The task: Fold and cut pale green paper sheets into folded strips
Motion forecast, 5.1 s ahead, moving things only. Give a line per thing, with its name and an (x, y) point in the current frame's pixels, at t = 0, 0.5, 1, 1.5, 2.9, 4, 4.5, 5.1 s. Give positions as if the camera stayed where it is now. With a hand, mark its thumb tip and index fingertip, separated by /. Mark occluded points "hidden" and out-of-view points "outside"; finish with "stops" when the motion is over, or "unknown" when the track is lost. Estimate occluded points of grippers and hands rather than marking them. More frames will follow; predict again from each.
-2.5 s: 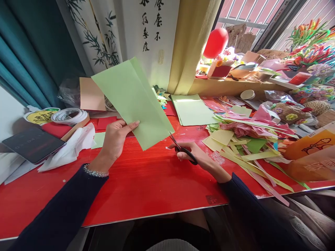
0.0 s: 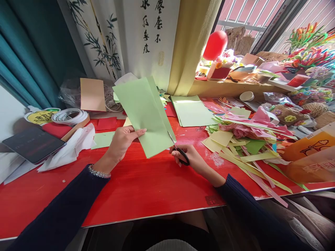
black-handled scissors: (178, 150) (179, 150) (179, 150) (179, 149) (182, 147) (186, 146) (186, 146) (190, 145)
folded pale green paper: (145, 116) (149, 120) (151, 123) (153, 125) (161, 134) (165, 138) (166, 139) (169, 142)
left hand: (147, 130)/(148, 129) (150, 133)/(150, 133) (152, 135)/(152, 135) (154, 137)/(154, 137) (160, 143)/(159, 145) (163, 146)/(163, 148) (164, 148)/(164, 150) (167, 151)/(166, 153)
right hand: (171, 151)/(173, 157) (171, 150)/(178, 161) (171, 150)/(178, 159) (171, 148)/(177, 158) (174, 147)/(184, 155) (176, 144)/(186, 152) (177, 145)/(186, 152) (179, 143)/(187, 151)

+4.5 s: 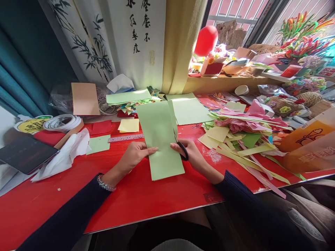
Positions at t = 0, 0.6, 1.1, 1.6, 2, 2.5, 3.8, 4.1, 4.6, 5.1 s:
black-handled scissors: (180, 146) (182, 144) (184, 143) (186, 142) (190, 140) (191, 138) (163, 166) stops
folded pale green paper: (160, 139) (163, 143) (165, 145) (167, 147) (169, 150) (171, 153) (96, 104) (127, 118) (128, 86) (128, 94)
left hand: (159, 149)/(159, 151) (162, 152)/(162, 154) (164, 154)/(164, 156) (166, 156)/(165, 159) (167, 158)/(167, 160) (169, 160)/(168, 164) (116, 121)/(112, 126) (131, 127)/(125, 136) (111, 87)/(109, 86) (109, 87)/(93, 77)
right hand: (171, 145)/(181, 151) (173, 142)/(182, 151) (176, 141)/(184, 149) (178, 139)/(182, 147) (180, 138)/(182, 145) (183, 135)/(189, 144) (151, 154)/(150, 143) (151, 127)/(147, 125) (154, 82)/(156, 75) (193, 162)/(186, 143)

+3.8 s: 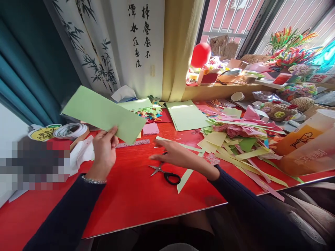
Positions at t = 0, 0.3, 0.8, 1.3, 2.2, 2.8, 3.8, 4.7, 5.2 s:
folded pale green paper: (104, 114) (131, 126) (131, 96) (131, 103) hidden hidden hidden hidden hidden
pale green offcut strip: (195, 162) (195, 162) (195, 162) (195, 157) (193, 161) hidden (256, 127) stops
left hand: (122, 129)/(118, 134) (135, 134)/(129, 142) (116, 98)/(115, 98) (115, 98)/(101, 90) (194, 167)/(192, 161) (181, 142)/(181, 145) (154, 119)/(154, 123) (158, 131)/(158, 135) (168, 117)/(167, 118)
right hand: (153, 159)/(152, 149) (153, 134)/(149, 132) (155, 93)/(157, 87) (193, 166)/(186, 148) (198, 165)/(197, 169) unknown

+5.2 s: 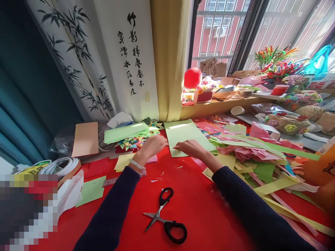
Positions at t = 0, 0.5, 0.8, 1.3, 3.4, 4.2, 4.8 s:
stack of folded green paper strips: (126, 132) (131, 131) (132, 128) (138, 108) (179, 136) (179, 129) (179, 138)
left hand: (165, 143)/(165, 143) (113, 142)/(123, 131) (115, 136)/(125, 133) (116, 116)/(116, 104) (166, 141)/(165, 137) (164, 139)/(160, 136) (166, 146)/(160, 147)
right hand: (175, 147)/(179, 147) (151, 128)/(153, 133) (145, 126)/(147, 130) (158, 110)/(156, 107) (195, 137)/(193, 138) (197, 128)/(200, 126) (194, 138)/(190, 135)

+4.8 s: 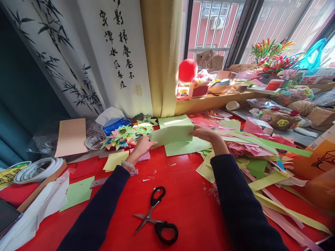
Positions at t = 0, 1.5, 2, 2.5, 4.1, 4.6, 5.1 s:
stack of folded green paper strips: (172, 135) (169, 109) (155, 107) (112, 86) hidden (121, 129) (121, 129)
left hand: (158, 144)/(153, 144) (150, 119)/(147, 119) (132, 117)/(121, 117) (89, 106)/(88, 106) unknown
right hand: (188, 135)/(184, 131) (191, 110)/(191, 109) (180, 110)/(189, 109) (161, 143)/(168, 132) (171, 159)/(165, 140) (175, 156)/(176, 157) (175, 147)/(174, 147)

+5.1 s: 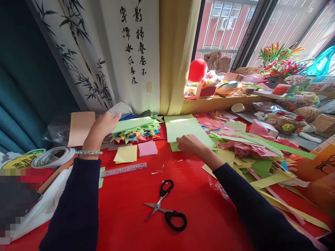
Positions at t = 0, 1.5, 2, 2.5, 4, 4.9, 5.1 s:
black-handled scissors: (165, 206) (165, 206) (165, 206) (154, 233) outside hidden hidden
large pale green paper sheet: (188, 131) hidden hidden (237, 171) (183, 220) (177, 194) (176, 192)

